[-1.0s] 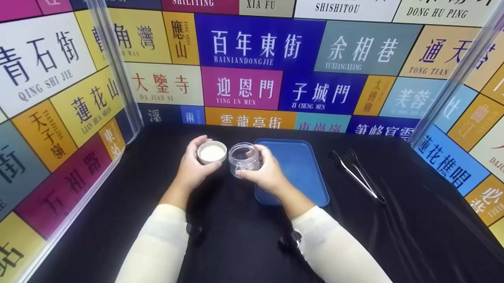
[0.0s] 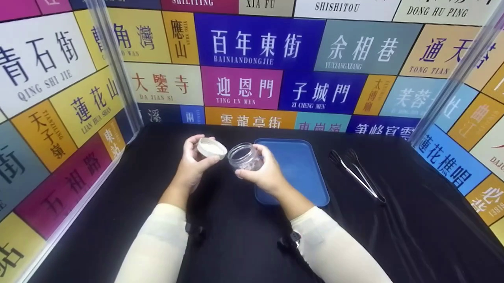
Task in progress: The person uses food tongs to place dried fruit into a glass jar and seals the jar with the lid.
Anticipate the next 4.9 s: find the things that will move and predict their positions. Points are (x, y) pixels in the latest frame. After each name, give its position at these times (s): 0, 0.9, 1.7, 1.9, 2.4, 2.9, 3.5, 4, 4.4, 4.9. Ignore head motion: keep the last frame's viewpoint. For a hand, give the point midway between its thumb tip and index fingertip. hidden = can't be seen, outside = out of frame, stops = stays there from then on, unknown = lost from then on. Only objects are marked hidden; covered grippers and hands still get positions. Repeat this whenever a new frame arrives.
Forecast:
white round jar lid: (211, 148) (229, 155) (233, 158) (233, 159) (232, 161) stops
clear glass jar with dried fruit: (245, 158) (245, 163) (247, 165) stops
left hand: (217, 144) (236, 148) (241, 152) (241, 154) (241, 155) (242, 154) (242, 151) (243, 160) (241, 151) (242, 159)
right hand: (250, 155) (244, 161) (245, 163) (244, 163) (243, 165) stops

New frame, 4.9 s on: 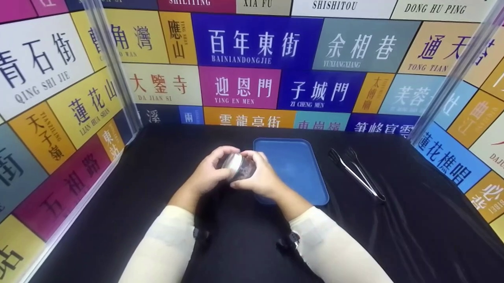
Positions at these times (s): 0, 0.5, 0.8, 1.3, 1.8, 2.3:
white round jar lid: (232, 164) (231, 164) (234, 158) (234, 153) (236, 158) (236, 166)
clear glass jar with dried fruit: (245, 168) (244, 168) (245, 166) (242, 163) (239, 169) (237, 177)
right hand: (241, 167) (241, 165) (244, 159) (245, 155) (245, 159) (245, 166)

